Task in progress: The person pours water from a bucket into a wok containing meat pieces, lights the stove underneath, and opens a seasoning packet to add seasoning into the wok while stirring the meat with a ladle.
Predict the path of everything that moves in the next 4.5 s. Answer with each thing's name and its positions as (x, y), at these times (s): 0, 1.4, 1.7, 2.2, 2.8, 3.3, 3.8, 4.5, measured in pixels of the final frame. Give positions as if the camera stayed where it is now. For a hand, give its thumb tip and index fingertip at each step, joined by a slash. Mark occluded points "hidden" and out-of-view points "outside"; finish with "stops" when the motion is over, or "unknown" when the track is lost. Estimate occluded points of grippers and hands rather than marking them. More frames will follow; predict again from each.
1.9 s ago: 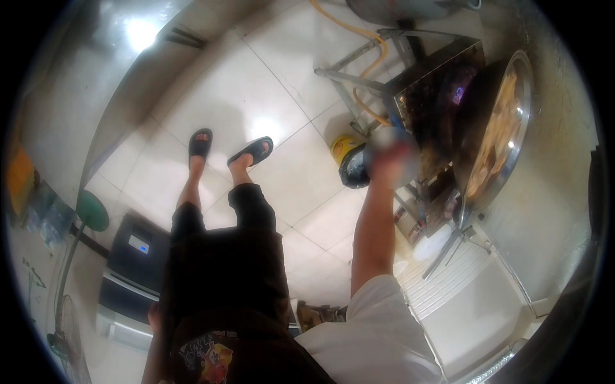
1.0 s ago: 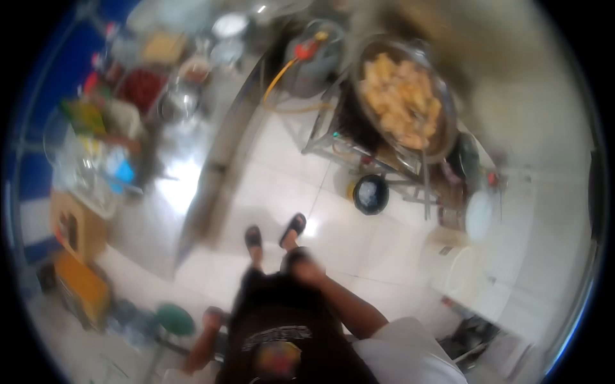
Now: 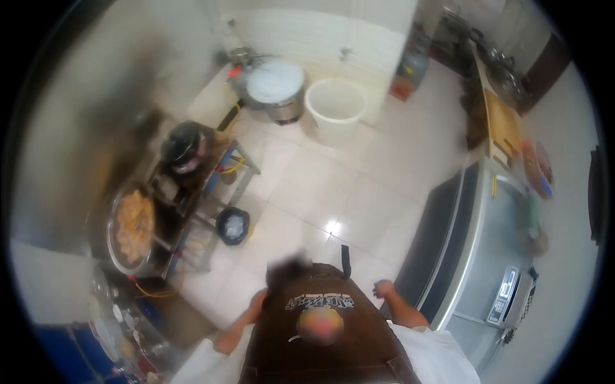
left hand: (272, 298)/(270, 291) (408, 104)/(407, 105) (415, 62)/(414, 65) (436, 55)/(435, 56) (448, 22)/(447, 24) (456, 24)/(454, 24) (443, 17)/(441, 18) outside
right hand: (372, 291)/(372, 290) (478, 99)/(477, 101) (472, 79)/(472, 82) (474, 30)/(474, 30) (473, 22)/(474, 22) (470, 16)/(470, 16) (460, 11)/(459, 11) (439, 6)/(438, 6)

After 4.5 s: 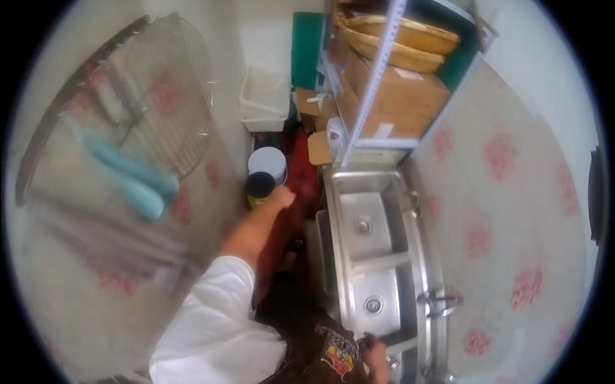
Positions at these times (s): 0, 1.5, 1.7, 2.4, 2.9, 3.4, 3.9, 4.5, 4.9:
blue and white seasoning packet: hidden (294, 66) (284, 103) (221, 366) outside (85, 374) (55, 327) (48, 310) (45, 311)
left hand: (293, 200)/(289, 201) (290, 60)/(291, 62) (274, 94)/(273, 98) (214, 365)/(217, 361) outside (96, 376)/(94, 374) (59, 333)/(61, 332) (48, 314)/(50, 314) (46, 314)/(47, 315)
right hand: (359, 343)/(364, 336) (351, 270)/(354, 270) (357, 250)/(359, 247) (239, 361)/(240, 356) outside unknown

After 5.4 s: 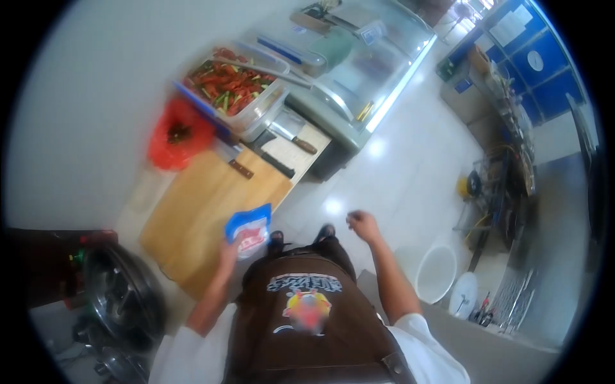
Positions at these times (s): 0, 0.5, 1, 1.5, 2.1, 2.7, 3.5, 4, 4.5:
blue and white seasoning packet: (250, 231) (267, 250) (274, 242) (269, 244) (264, 243) (265, 244) (262, 246) stops
yellow utility knife: (364, 112) (367, 105) (345, 145) (254, 211) (241, 231) (244, 230) (244, 226) (251, 222) (282, 184)
left hand: (237, 242)/(237, 240) (265, 258)/(262, 261) (268, 249)/(268, 249) (259, 250)/(262, 249) (257, 249)/(259, 250) (255, 248)/(259, 249) (254, 250)/(257, 253) (250, 252)/(253, 253) (251, 255)/(253, 257)
right hand: (345, 225)/(346, 224) (355, 115)/(366, 113) (356, 152)/(354, 152) (276, 206)/(273, 205) (256, 223)/(257, 219) (257, 224)/(257, 219) (257, 221)/(257, 217) (264, 218)/(262, 214) (296, 183)/(293, 176)

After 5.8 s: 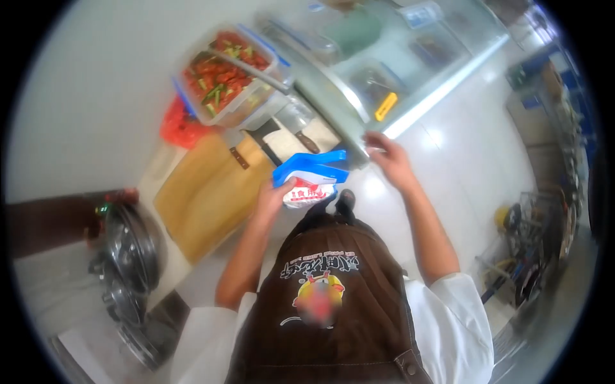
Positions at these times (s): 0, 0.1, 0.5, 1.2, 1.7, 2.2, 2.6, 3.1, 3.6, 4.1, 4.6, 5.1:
blue and white seasoning packet: (309, 180) (327, 182) (385, 218) (512, 195) (539, 155) (550, 153) (570, 146) (575, 132) (575, 130) (579, 134) (579, 145) (583, 146)
left hand: (291, 179)/(293, 176) (310, 177)/(312, 174) (380, 198)/(383, 193) (509, 179)/(506, 178) (533, 146)/(530, 148) (552, 145)/(550, 146) (574, 139)/(572, 137) (575, 136)/(573, 134) (576, 138)/(574, 132) (580, 142)/(578, 136) (580, 145)/(579, 142) (581, 140)/(582, 140)
right hand: (370, 150)/(370, 135) (365, 169)/(363, 150) (422, 190)/(420, 185) (539, 177)/(539, 173) (547, 170)/(549, 168) (547, 164)/(549, 164) (566, 152)/(566, 149) (577, 141)/(576, 140) (570, 169)/(570, 170) (569, 176)/(567, 176) (578, 180)/(577, 181) unknown

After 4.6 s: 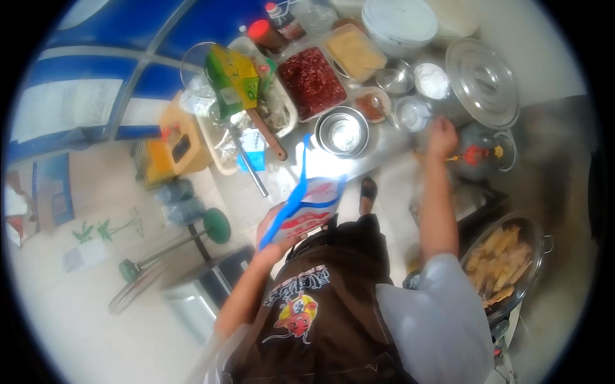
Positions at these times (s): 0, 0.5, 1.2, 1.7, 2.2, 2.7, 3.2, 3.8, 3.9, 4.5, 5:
blue and white seasoning packet: (304, 209) (300, 237) (295, 300) (349, 331) (385, 334) (395, 321) (392, 311) (390, 307) (389, 307) (408, 310) (449, 310)
small metal spoon: (421, 155) (333, 320) (290, 363) (365, 383) (406, 372) (419, 374) (416, 370) (415, 360) (418, 360) (435, 364) (470, 352)
left hand: (302, 238)/(294, 214) (279, 251)/(276, 221) (280, 306)/(282, 285) (335, 337)/(344, 321) (365, 337)/(376, 323) (367, 322)/(386, 303) (364, 315)/(385, 293) (363, 309)/(381, 290) (364, 309)/(381, 289) (381, 310)/(402, 293) (421, 309)/(441, 290)
right hand: (440, 119)/(441, 118) (354, 349)/(355, 345) (304, 368)/(293, 372) (368, 383)/outside (410, 375)/(410, 373) (425, 377)/(425, 375) (419, 374)/(420, 373) (420, 365)/(421, 363) (422, 365)/(423, 362) (441, 373)/(443, 369) (474, 368)/(475, 365)

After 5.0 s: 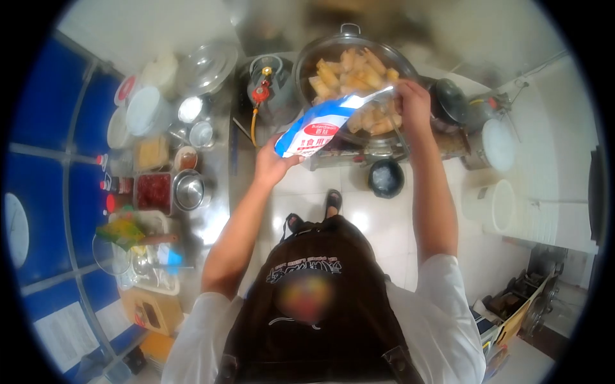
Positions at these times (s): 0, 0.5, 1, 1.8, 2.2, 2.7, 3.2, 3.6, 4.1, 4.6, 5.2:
blue and white seasoning packet: (315, 129) (332, 97) (322, 91) (295, 125) (288, 129) (282, 131) (287, 129) (293, 130) (294, 131) (289, 131) (288, 135)
small metal spoon: (370, 96) (382, 70) (386, 69) (359, 47) (349, 55) (364, 92) (390, 112) (417, 106) (416, 96) (400, 69) (402, 76)
left hand: (301, 159)/(288, 137) (321, 124)/(306, 107) (325, 115)/(313, 103) (311, 144)/(289, 130) (304, 148)/(284, 135) (299, 151)/(279, 139) (305, 153)/(288, 139) (308, 154)/(291, 139) (310, 154)/(292, 139) (308, 154)/(288, 140) (303, 156)/(286, 144)
right hand: (398, 87)/(393, 86) (408, 64)/(404, 64) (408, 68)/(405, 68) (380, 50)/(377, 50) (370, 54)/(367, 53) (385, 87)/(382, 88) (411, 111)/(409, 110) (435, 109)/(432, 108) (435, 96)/(432, 97) (418, 70)/(416, 70) (418, 74)/(417, 75)

